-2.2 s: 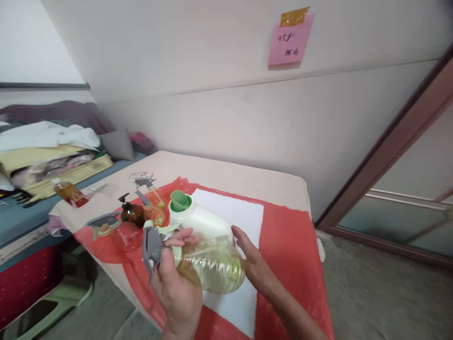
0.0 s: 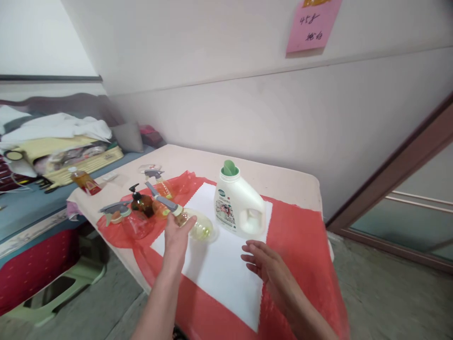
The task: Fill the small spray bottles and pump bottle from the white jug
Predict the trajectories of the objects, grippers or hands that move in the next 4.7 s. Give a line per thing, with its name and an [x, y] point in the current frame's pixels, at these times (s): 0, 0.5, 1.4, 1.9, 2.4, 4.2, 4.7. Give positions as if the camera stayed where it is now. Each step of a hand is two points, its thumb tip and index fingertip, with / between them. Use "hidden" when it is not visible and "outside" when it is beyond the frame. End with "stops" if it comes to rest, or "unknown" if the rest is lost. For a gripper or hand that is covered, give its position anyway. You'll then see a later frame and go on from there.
ribbed clear yellow spray bottle: [199, 228] [218, 234] [218, 235] [219, 230] [175, 218] [155, 237] [155, 237]
grey trigger spray head with tube: [168, 204] [207, 207] [210, 211] [208, 208] [163, 200] [145, 209] [145, 209]
left hand: [195, 214]/[185, 210] [220, 228]/[210, 215] [218, 232]/[206, 214] [222, 238]/[212, 216] [179, 216]/[165, 205] [190, 321]/[195, 309] [191, 325]/[196, 316]
right hand: [251, 242]/[246, 244] [253, 245]/[250, 247] [248, 243]/[246, 251] [247, 246]/[245, 254] [248, 248]/[246, 257] outside outside

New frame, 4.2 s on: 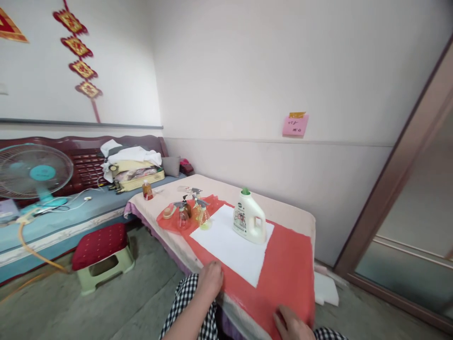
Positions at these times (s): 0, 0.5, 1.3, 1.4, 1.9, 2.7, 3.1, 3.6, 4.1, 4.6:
left hand: [219, 269]/[220, 268] [219, 271]/[220, 272] [236, 286]/[237, 292] [240, 294]/[241, 300] [241, 299]/[242, 300] [240, 300]/[243, 300] [240, 299]/[242, 299] [240, 300]/[242, 300] [240, 300]/[243, 294] [241, 300]/[243, 276]

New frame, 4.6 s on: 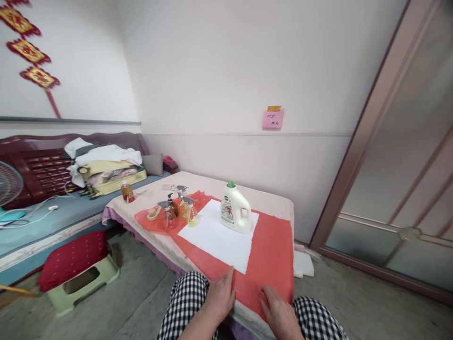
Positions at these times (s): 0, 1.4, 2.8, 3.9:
left hand: [231, 290]/[232, 266] [235, 285]/[235, 290] [237, 277]/[233, 291] [208, 254]/[216, 279]
right hand: [265, 296]/[261, 294] [263, 296]/[259, 295] [257, 292]/[264, 306] [270, 257]/[269, 287]

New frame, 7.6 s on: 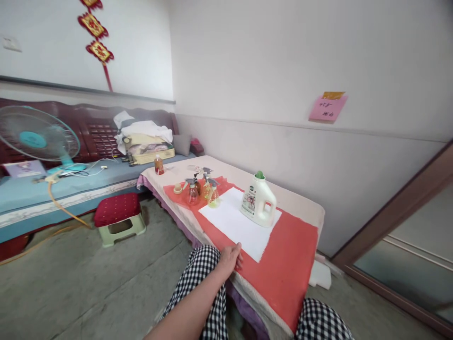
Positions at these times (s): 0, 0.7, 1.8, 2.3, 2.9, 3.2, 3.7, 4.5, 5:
ribbed clear yellow spray bottle: [214, 197] [214, 197] [214, 197] [214, 197] [214, 197] [214, 197] [215, 197] [263, 219] [253, 219]
grey trigger spray head with tube: [212, 183] [212, 183] [212, 183] [212, 183] [212, 183] [212, 183] [213, 183] [249, 192] [239, 194]
left hand: [239, 241]/[241, 259] [240, 242]/[242, 259] [241, 243]/[243, 260] [244, 245]/[243, 260] [229, 205]/[227, 212] [218, 194]/[214, 195] [221, 196]/[213, 191] [257, 199]/[259, 199] [245, 195]/[246, 201]

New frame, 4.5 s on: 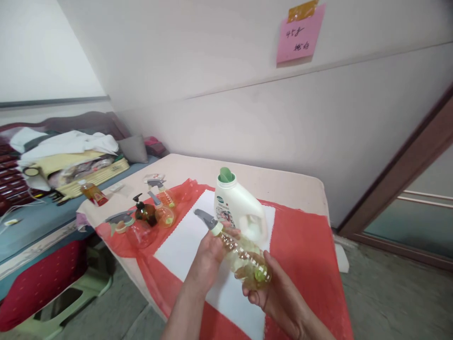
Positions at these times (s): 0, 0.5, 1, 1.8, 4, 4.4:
white jug with green spout: [238, 208] [238, 208] [238, 208] [238, 208] [309, 226] [325, 231]
ribbed clear yellow spray bottle: [246, 260] [231, 261] [230, 262] [238, 256] [230, 243] [227, 244]
grey trigger spray head with tube: [207, 220] [191, 229] [189, 225] [184, 223] [195, 238] [195, 238]
left hand: [221, 238]/[229, 226] [205, 224]/[211, 233] [202, 225]/[207, 234] [192, 227]/[186, 228] [239, 248]/[230, 230] [237, 239]/[221, 222]
right hand: [257, 250]/[241, 255] [234, 281]/[242, 255] [236, 281]/[239, 253] [239, 269]/[250, 247] [306, 211]/[303, 201] [290, 219]/[307, 200]

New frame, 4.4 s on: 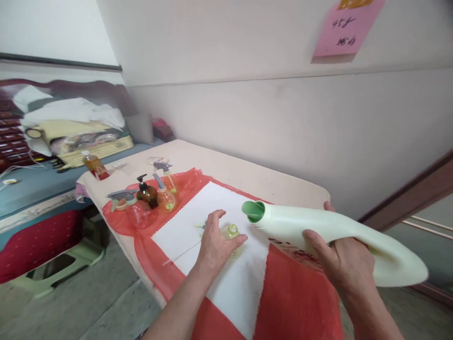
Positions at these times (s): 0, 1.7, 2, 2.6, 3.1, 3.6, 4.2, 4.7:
left hand: [242, 236]/[227, 216] [250, 234]/[268, 233] [251, 235]/[270, 234] [249, 236]/[272, 238] [248, 235]/[271, 236] [248, 235]/[271, 237] stops

